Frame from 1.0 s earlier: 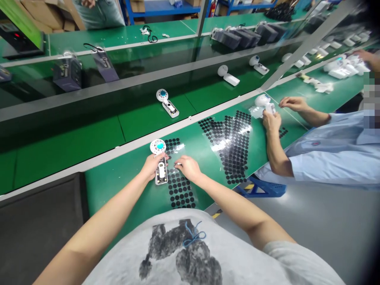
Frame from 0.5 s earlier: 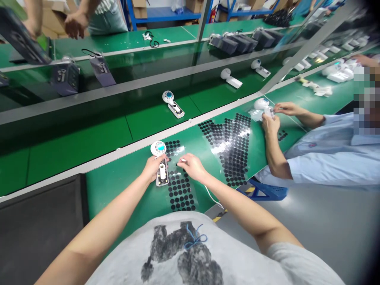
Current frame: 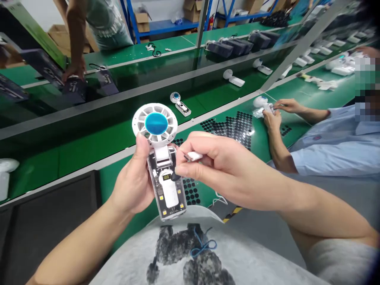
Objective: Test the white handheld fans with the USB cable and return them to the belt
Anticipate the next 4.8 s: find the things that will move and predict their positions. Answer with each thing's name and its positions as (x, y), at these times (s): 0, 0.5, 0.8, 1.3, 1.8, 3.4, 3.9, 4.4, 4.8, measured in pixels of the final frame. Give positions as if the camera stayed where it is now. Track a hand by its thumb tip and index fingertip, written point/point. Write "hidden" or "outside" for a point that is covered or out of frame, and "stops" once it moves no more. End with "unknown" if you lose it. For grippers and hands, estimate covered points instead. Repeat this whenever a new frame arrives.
white handheld fan with blue hub: (162, 161) (151, 172) (148, 171) (145, 169) (143, 167) (146, 140) (160, 106) stops
white handheld fan with blue hub: (5, 177) (5, 177) (5, 177) (5, 177) (5, 177) (5, 177) (5, 177) (93, 119) (138, 168)
white USB cable: (194, 157) (183, 179) (180, 182) (176, 181) (174, 179) (174, 155) (189, 148) (179, 150) (170, 168)
round black sticker: (175, 176) (160, 199) (157, 199) (154, 199) (154, 195) hidden hidden hidden hidden
left hand: (142, 132)/(177, 144) (125, 149)/(162, 141) (119, 146)/(161, 137) (113, 141)/(153, 128) (109, 141)/(147, 123) (142, 128)/(150, 134) (106, 117)/(105, 113) (109, 129)/(113, 127) (135, 141)/(162, 147)
right hand: (175, 165)/(182, 176) (164, 188)/(169, 196) (161, 190)/(167, 195) (157, 191)/(165, 194) (157, 187)/(164, 191) (165, 158)/(161, 148) (189, 147)/(185, 150) (178, 150)/(177, 154) (172, 169)/(171, 171)

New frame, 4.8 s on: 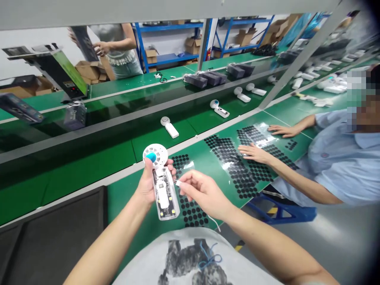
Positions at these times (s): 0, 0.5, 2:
white handheld fan with blue hub: (162, 181) (164, 202) (184, 152)
white USB cable: (179, 184) (176, 194) (228, 187)
left hand: (148, 158)/(170, 163) (146, 164)/(171, 174) (169, 155)/(170, 155)
right hand: (181, 185)/(180, 186) (176, 195)/(176, 196) (219, 188)/(223, 189)

